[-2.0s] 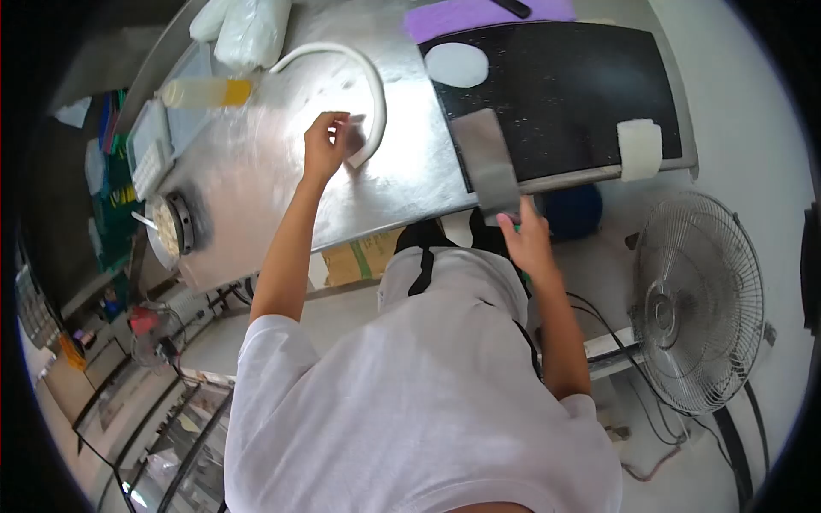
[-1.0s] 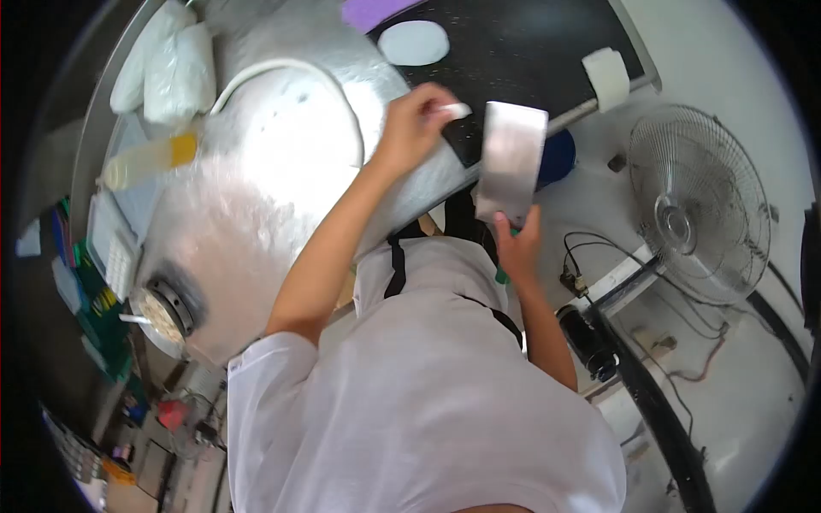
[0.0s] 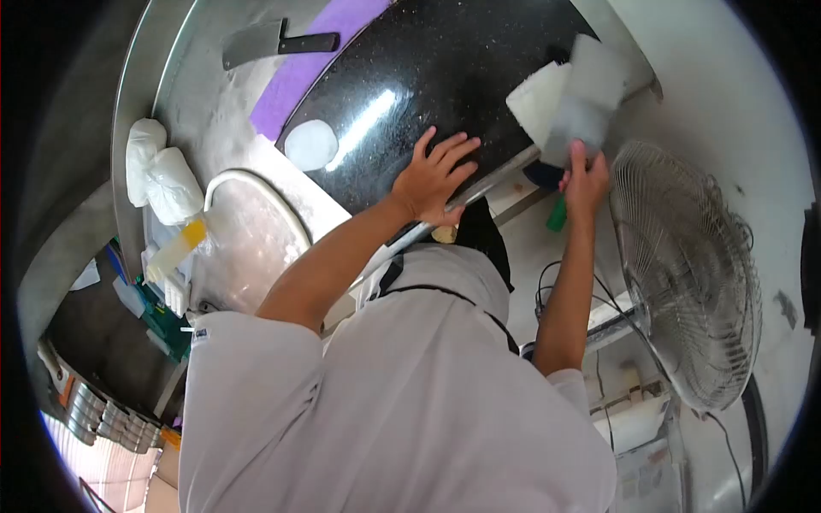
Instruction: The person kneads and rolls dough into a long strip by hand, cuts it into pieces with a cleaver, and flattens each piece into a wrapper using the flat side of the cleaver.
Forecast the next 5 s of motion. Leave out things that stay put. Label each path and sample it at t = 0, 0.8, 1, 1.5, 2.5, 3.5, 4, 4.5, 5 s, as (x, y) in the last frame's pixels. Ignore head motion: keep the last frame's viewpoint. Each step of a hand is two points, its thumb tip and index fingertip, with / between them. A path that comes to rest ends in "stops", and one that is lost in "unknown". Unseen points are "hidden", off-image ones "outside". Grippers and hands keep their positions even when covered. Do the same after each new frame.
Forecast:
green-handled cleaver: (584, 109) (507, 266) (458, 231) (440, 192) (445, 181) (462, 183) (471, 171) (475, 168) (472, 182)
left hand: (463, 209)/(469, 168) (468, 191)/(465, 160) (415, 123)/(394, 84) (461, 179)/(472, 128) (469, 170)/(511, 126) (488, 182)/(496, 114) (491, 166)/(502, 103) (505, 172)/(510, 102) (492, 178)/(524, 126)
right hand: (575, 139)/(572, 154) (487, 284)/(486, 295) (447, 273)/(462, 262) (436, 225)/(470, 201) (439, 211)/(478, 186) (465, 214)/(489, 179) (484, 196)/(504, 161) (478, 199)/(500, 158) (460, 224)/(487, 187)

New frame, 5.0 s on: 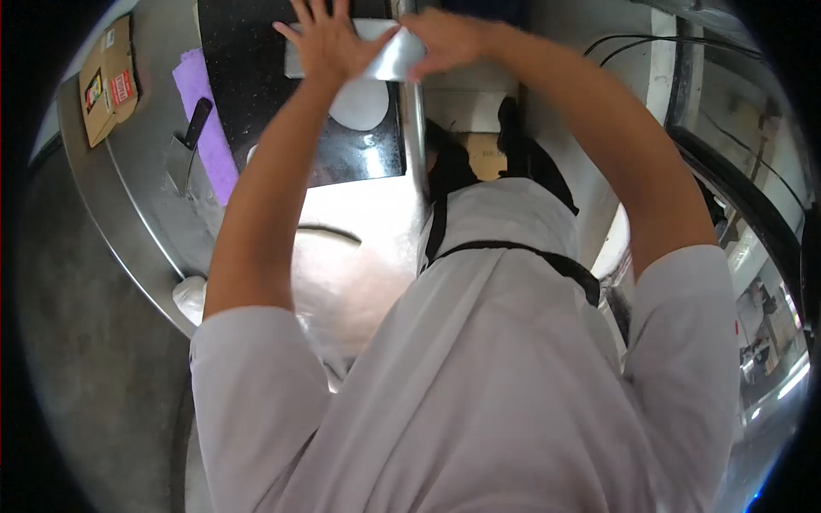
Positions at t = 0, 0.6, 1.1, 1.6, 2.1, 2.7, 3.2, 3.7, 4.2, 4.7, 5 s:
green-handled cleaver: (380, 50) (382, 88) (367, 52) (403, 86) (455, 37) outside (379, 106) (380, 43) (371, 76) (380, 141) (352, 247)
long dough strip: (321, 233) (321, 233) (321, 233) (321, 233) (321, 233) (321, 233) (321, 233) (321, 233) (321, 233) (250, 307) (262, 308)
small dough piece / wrapper: (359, 103) (359, 103) (359, 103) (362, 104) (354, 104) (353, 106) (300, 80) (268, 159) (268, 168) stops
left hand: (395, 31)/outside (391, 65)/(362, 6) (382, 39)/outside (351, 96)/(380, 60) (347, 86)/(344, 78) (351, 75)/(349, 71) (295, 94)/(285, 69) (266, 168)/(246, 175) (266, 185)/(247, 189) (335, 240)/(316, 249) (357, 280)/(343, 279)
right hand: (413, 85)/(399, 41) (414, 104)/(408, 57) (400, 79)/(394, 30) (419, 126)/(418, 82) (486, 88)/(494, 55) (389, 23)/outside (435, 113)/(423, 88) (433, 60)/(424, 37) (424, 90)/(412, 67) (430, 160)/(420, 136) (393, 244)/(383, 228)

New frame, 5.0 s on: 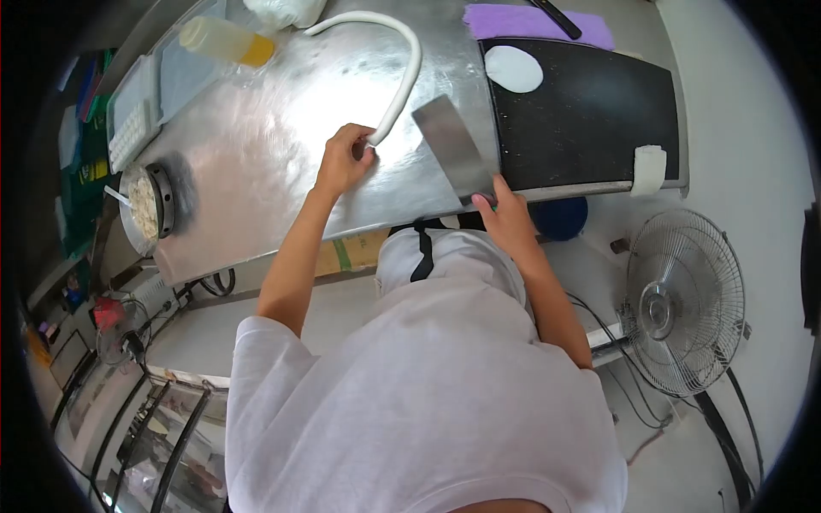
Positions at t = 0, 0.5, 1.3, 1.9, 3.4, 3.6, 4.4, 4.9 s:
green-handled cleaver: (455, 151) (399, 151) (610, 243) (659, 190) (560, 184) (577, 175) (579, 169) (566, 175)
long dough strip: (409, 35) (387, 35) (548, 150) stops
small dough piece / wrapper: hidden (364, 138) (581, 170) hidden hidden hidden (620, 192) (620, 192)
left hand: (372, 149)/(372, 132) (369, 140)/(368, 131) (556, 152)/(565, 141) (600, 181)/(609, 136) (580, 192)/(604, 155) (586, 188)/(619, 154) (585, 184)/(626, 168) (576, 193)/(621, 189)
right hand: (477, 197)/(488, 185) (423, 193)/(434, 178) (585, 262)/(592, 264) (650, 204)/(639, 208) (550, 207)/(566, 199) (560, 202)/(581, 196) (560, 191)/(581, 191) (546, 193)/(565, 195)

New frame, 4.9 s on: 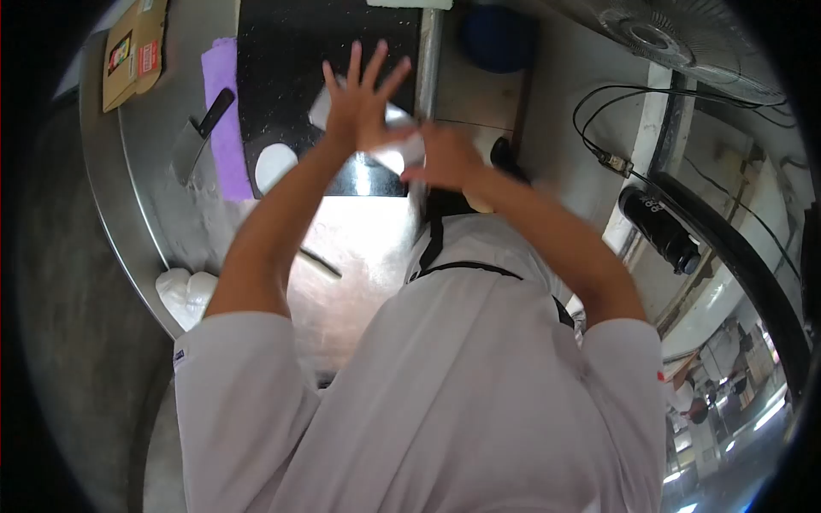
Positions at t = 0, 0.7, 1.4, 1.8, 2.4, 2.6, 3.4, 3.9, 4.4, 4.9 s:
green-handled cleaver: (387, 139) (400, 100) (398, 107) (396, 80) (407, 70) (401, 58) (387, 63) (418, 145) (465, 140) (398, 163)
small dough piece / wrapper: (385, 127) (385, 127) (385, 127) (385, 127) (385, 127) (385, 127) (385, 127) (380, 138) (369, 141) (360, 149)
left hand: (417, 120)/(416, 54) (425, 89)/(396, 30) (420, 86)/(385, 29) (416, 66)/(372, 13) (422, 52)/outside (425, 37)/outside (403, 55)/outside (372, 116)/(394, 99) (363, 112)/(366, 100) (342, 137)/(335, 124)
right hand: (406, 170)/(422, 126) (428, 133)/(433, 89) (432, 133)/(430, 84) (430, 102)/(420, 57) (441, 92)/(430, 47) (438, 77)/(434, 29) (414, 86)/(418, 40) (431, 179)/(436, 150) (497, 187)/(501, 155) (439, 187)/(437, 157)

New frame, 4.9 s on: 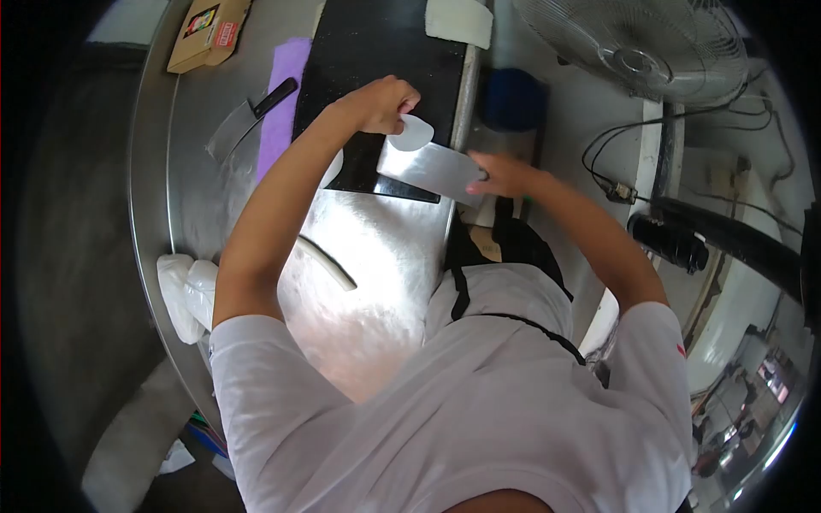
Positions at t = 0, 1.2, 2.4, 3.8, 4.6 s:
green-handled cleaver: (434, 168) (432, 82) (397, 151) (287, 201) (245, 185)
black-handled cleaver: (244, 122) (244, 122) (244, 122) (235, 130) (248, 167)
small dough piece / wrapper: (410, 132) (319, 159) stops
left hand: (393, 126)/(392, 111) (492, 84)/(478, 79) (445, 133)/(434, 141) (372, 195)/(398, 223) (306, 189)/(323, 209)
right hand: (469, 191)/(467, 168) (501, 108)/(489, 89) (469, 153)/(458, 147) (289, 106)/(279, 92) (276, 129)/(280, 117)

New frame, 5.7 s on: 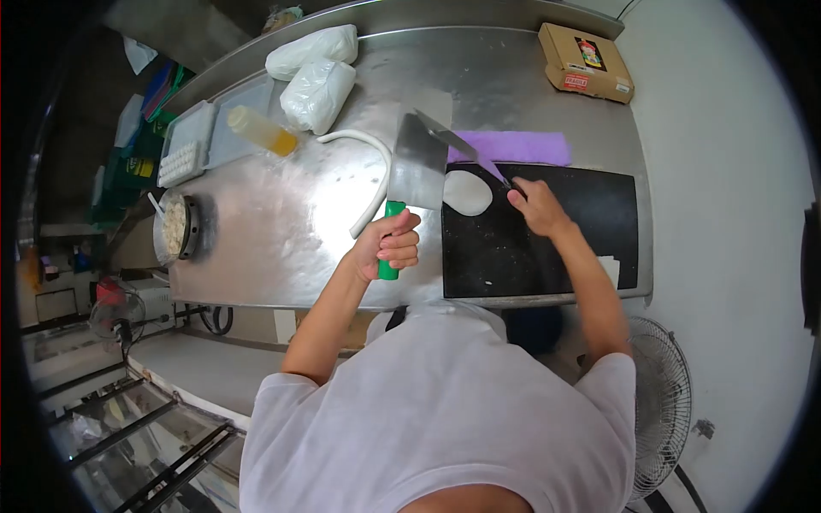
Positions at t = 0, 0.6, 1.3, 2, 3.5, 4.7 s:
green-handled cleaver: (419, 156) (391, 146) (377, 200) (347, 217) (601, 295) (508, 321)
black-handled cleaver: (455, 144) (501, 101) (499, 110) stops
small dough piece / wrapper: hidden hidden hidden (349, 229) hidden (491, 277)
left hand: (407, 209)/(391, 234) (379, 210)/(367, 238) (388, 263)/(387, 264) (349, 236)/(346, 228) (528, 304)/(546, 264) (552, 238)/(550, 202)
right hand: (505, 197)/(512, 193) (519, 133)/(532, 136) (373, 250)/(377, 234) (370, 246)/(375, 239) (593, 312)/(578, 321) (481, 342)/(488, 346)

